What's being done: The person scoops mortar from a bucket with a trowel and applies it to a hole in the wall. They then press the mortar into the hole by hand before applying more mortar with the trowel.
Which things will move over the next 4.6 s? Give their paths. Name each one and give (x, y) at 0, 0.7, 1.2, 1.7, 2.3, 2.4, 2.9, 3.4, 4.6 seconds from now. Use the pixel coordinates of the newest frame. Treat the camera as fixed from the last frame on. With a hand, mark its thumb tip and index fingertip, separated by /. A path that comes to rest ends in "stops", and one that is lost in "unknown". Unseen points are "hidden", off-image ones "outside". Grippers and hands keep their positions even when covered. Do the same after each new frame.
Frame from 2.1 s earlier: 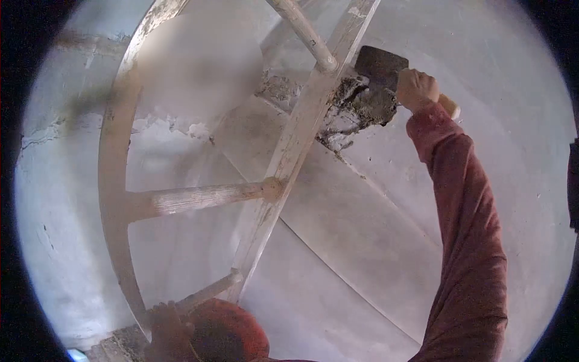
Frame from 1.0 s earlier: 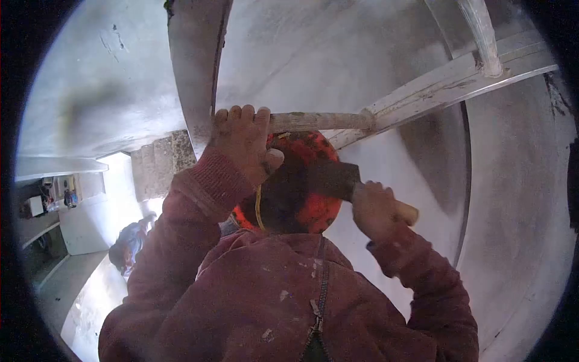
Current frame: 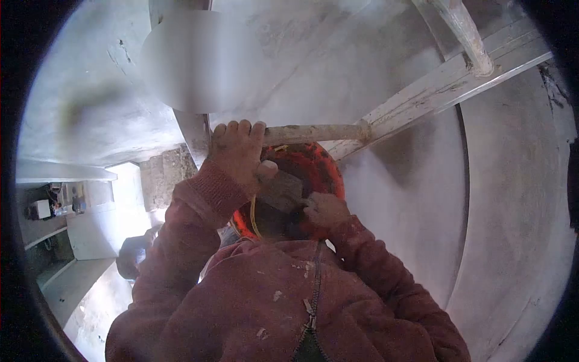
metal trowel with wooden handle: (289, 195) (411, 187) (540, 116) hidden hidden hidden hidden hidden hidden
right hand: (308, 211)/(315, 206) (438, 239)/(445, 216) (535, 168)/(528, 154) unknown

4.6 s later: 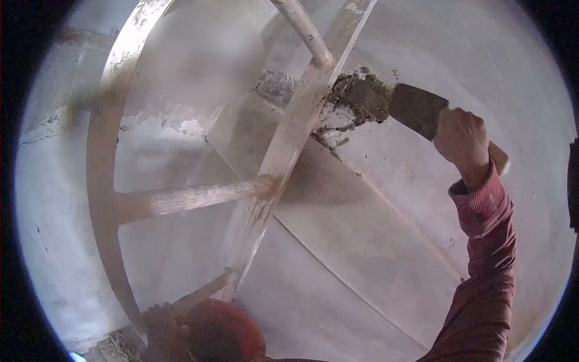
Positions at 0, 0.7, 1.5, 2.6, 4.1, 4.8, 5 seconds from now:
metal trowel with wooden handle: (427, 116) (423, 84) (358, 95) (387, 94) (410, 80) (408, 77) (413, 88)
right hand: (445, 132)/(446, 132) (444, 109)/(445, 104) (371, 96)/(372, 99) (411, 119)/(410, 109) (432, 95)/(434, 91) (431, 91)/(431, 87) (439, 102)/(437, 97)

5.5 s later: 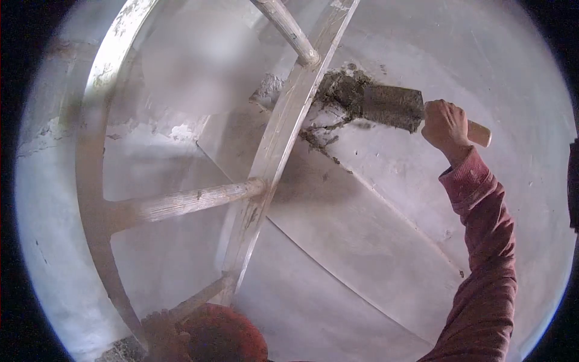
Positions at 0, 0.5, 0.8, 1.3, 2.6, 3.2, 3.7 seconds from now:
metal trowel with wooden handle: (404, 110) (387, 89) (414, 84) (435, 97) hidden hidden hidden
left hand: (182, 334)/(164, 318) (183, 331)/(164, 316) (182, 331)/(163, 316) (185, 331)/(166, 315) (183, 324)/(172, 316) (266, 294)/(246, 257) (352, 87)/(323, 83)
right hand: (436, 117)/(435, 110) (416, 102)/(417, 98) (431, 86)/(433, 86) (459, 106)/(460, 102) (171, 315)/(170, 309) (161, 322)/(163, 322) (169, 323)/(176, 324)

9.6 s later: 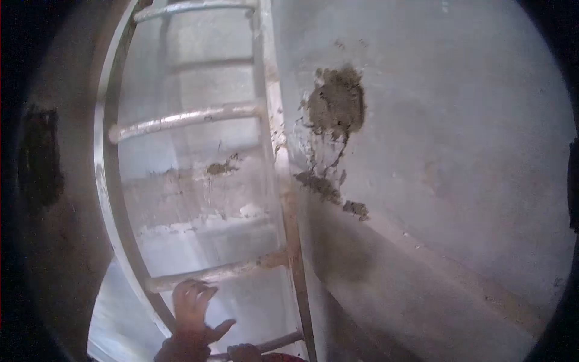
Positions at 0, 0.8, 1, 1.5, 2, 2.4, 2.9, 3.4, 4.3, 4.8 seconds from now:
left hand: (230, 322)/(217, 293) outside/(226, 352) stops
right hand: (224, 360)/(230, 356) outside/(254, 361) outside outside outside outside outside/(296, 361) outside outside outside

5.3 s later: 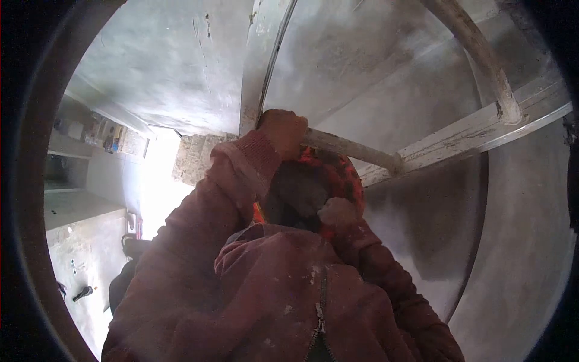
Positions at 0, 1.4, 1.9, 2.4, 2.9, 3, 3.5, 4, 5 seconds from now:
metal trowel with wooden handle: (308, 199) (500, 241) (484, 213) hidden hidden hidden hidden hidden hidden
right hand: (321, 211)/(323, 207) (502, 253)/(512, 233) (477, 258)/(473, 251) unknown

